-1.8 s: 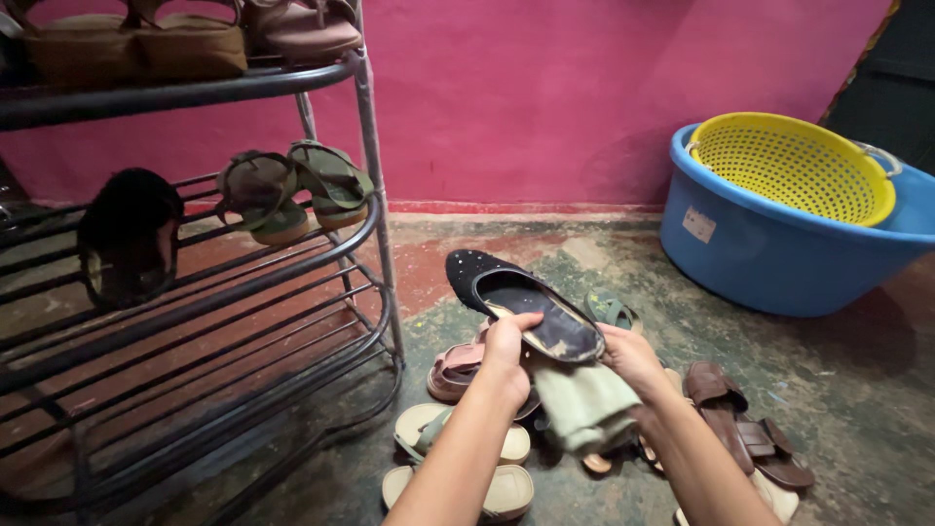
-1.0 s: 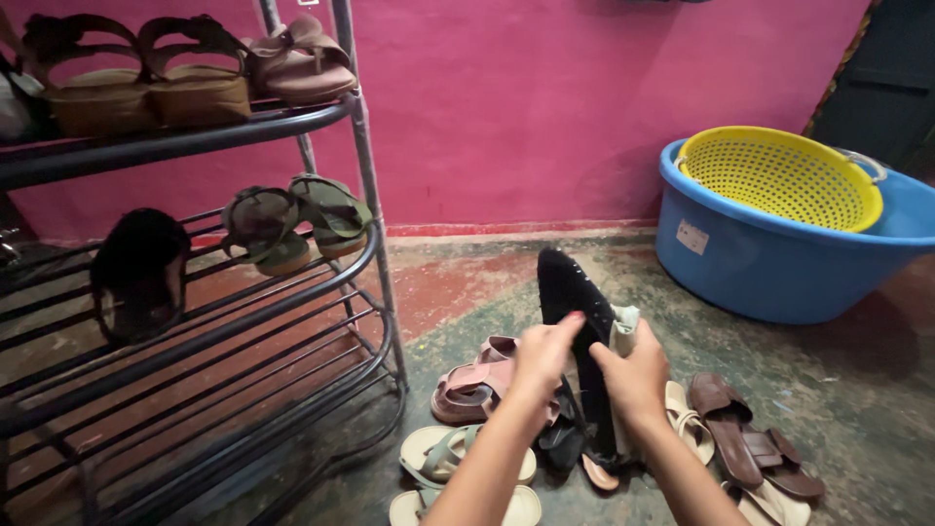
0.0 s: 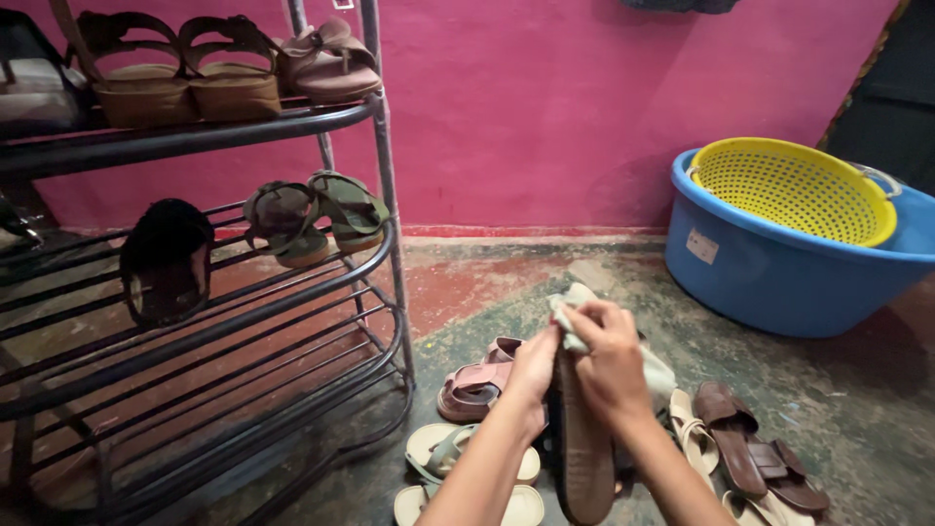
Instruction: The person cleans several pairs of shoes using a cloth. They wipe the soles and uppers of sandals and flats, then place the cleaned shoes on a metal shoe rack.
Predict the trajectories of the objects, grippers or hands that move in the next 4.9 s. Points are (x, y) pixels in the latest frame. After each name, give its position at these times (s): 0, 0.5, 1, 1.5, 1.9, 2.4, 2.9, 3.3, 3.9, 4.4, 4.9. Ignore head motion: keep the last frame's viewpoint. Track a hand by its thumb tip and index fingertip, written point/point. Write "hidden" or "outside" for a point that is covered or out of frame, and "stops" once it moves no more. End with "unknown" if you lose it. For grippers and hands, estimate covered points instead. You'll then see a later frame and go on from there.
black studded flat shoe: (583, 409) (557, 383) (558, 393) (551, 373) (582, 380) (556, 415) (547, 410) (569, 413) (578, 414) (528, 375) (533, 362)
pale green cloth: (587, 324) (576, 336) (577, 311) (553, 359) (603, 306) (569, 337) (554, 339) (588, 326) (597, 333) (560, 366) (529, 371)
left hand: (555, 321)/(577, 326) (540, 295)/(562, 307) (541, 312)/(565, 315) (532, 303)/(546, 318) (584, 332)/(587, 332) (570, 358)/(574, 345) (556, 349)/(560, 338) (555, 335)/(566, 335) (552, 339)/(563, 335) (491, 317)/(506, 313) (502, 311)/(518, 308)
right hand: (591, 349)/(565, 310) (582, 357)/(553, 320) (590, 335)/(567, 299) (570, 385)/(539, 341) (614, 320)/(606, 281) (593, 357)/(556, 330) (573, 359)/(546, 329) (617, 347)/(582, 315) (613, 343)/(578, 310) (603, 383)/(545, 361) (552, 388)/(518, 358)

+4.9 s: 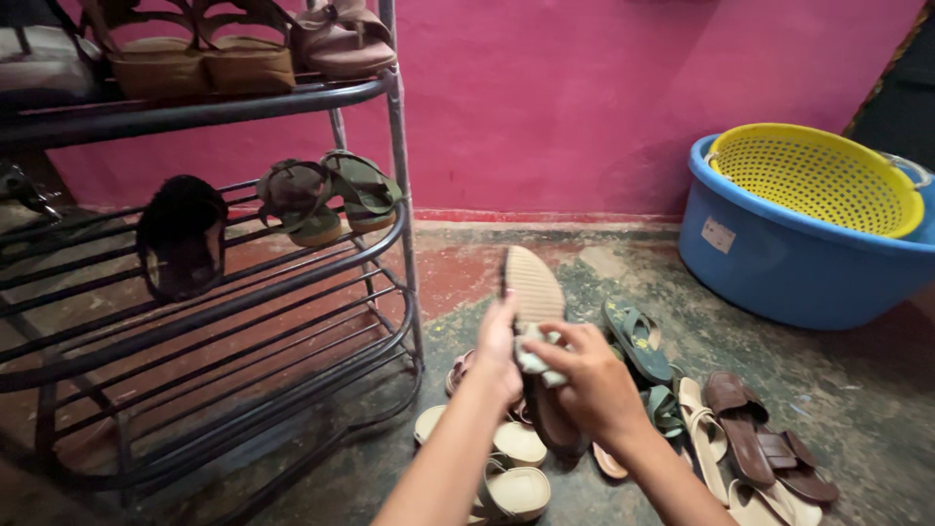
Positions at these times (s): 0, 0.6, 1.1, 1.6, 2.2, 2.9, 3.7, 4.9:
black studded flat shoe: (542, 348) (549, 340) (571, 348) (515, 319) (540, 329) (520, 318) (511, 326) (539, 337)
pale green cloth: (539, 357) (558, 330) (584, 339) (559, 385) (579, 374) (622, 350) (582, 374) (604, 373)
left hand: (511, 295)/(528, 293) (523, 297)/(562, 303) (553, 311)/(584, 317) (496, 296)/(529, 298) (515, 296)/(552, 298) (533, 315)/(518, 303) (531, 328)/(508, 318) (525, 315)/(540, 314)
right hand: (562, 374)/(528, 343) (581, 349)/(549, 321) (598, 350)/(570, 315) (571, 401)/(539, 385) (580, 385)/(551, 360) (631, 354)/(626, 329) (599, 386)/(589, 357) (601, 374)/(591, 343)

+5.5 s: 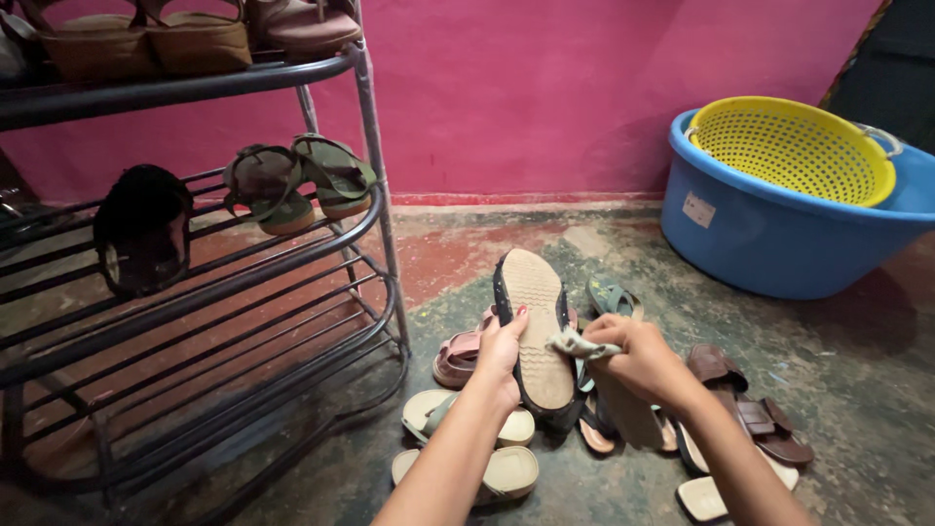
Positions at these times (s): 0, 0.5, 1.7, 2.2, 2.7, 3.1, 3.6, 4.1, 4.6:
black studded flat shoe: (536, 336) (549, 329) (577, 335) (547, 364) (529, 361) (544, 371) (516, 341) (453, 323) (486, 325)
pale green cloth: (599, 362) (567, 340) (607, 388) (592, 342) (591, 376) (554, 315) (549, 334) (484, 359) (584, 393)
left hand: (525, 311)/(535, 302) (554, 344)/(555, 308) (580, 323)/(560, 308) (485, 295)/(555, 299) (470, 289)/(523, 288) (493, 291)/(542, 304) (477, 258)/(522, 271) (403, 254)/(447, 274) (443, 270)/(467, 281)
right hand: (589, 359)/(575, 347) (592, 355)/(561, 318) (597, 319)/(590, 321) (558, 337)/(559, 333) (588, 335)/(574, 330) (567, 328)/(574, 305) (514, 338)/(503, 308) (520, 387)/(459, 351) (561, 411)/(539, 393)

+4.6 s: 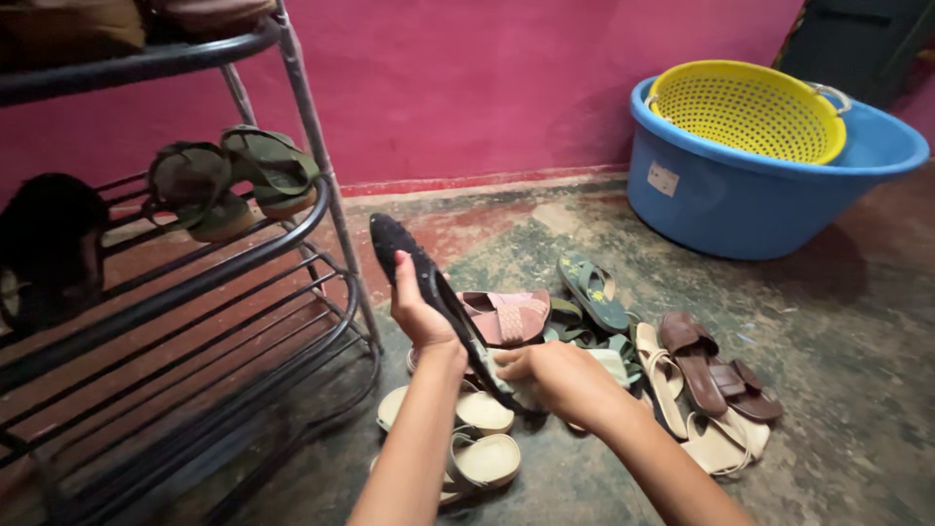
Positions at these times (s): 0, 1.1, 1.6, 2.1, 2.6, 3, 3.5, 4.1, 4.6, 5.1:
black studded flat shoe: (446, 310) (548, 260) (472, 229) (300, 192) (151, 202) (128, 239) (148, 224) (127, 218) stops
pale green cloth: (548, 373) (591, 449) stops
black flat shoe: (51, 251) (51, 251) (51, 251) (95, 228) outside outside (3, 260) outside outside hidden
left hand: (395, 256)/(423, 265) (528, 179)/(532, 194) (387, 165)/(356, 192) (75, 209)/(26, 199) outside outside (13, 254)/outside (224, 222)/(173, 175) (377, 272)/(364, 215) (493, 370)/(502, 330)
right hand: (528, 392)/(505, 375) (557, 263)/(544, 266) (490, 206)/(494, 220) (320, 166)/(322, 169) (166, 164)/(168, 140) (157, 211)/(161, 210) (180, 204)/(186, 201) (276, 223)/(250, 185) (521, 258)/(508, 220) (653, 394)/(646, 380)

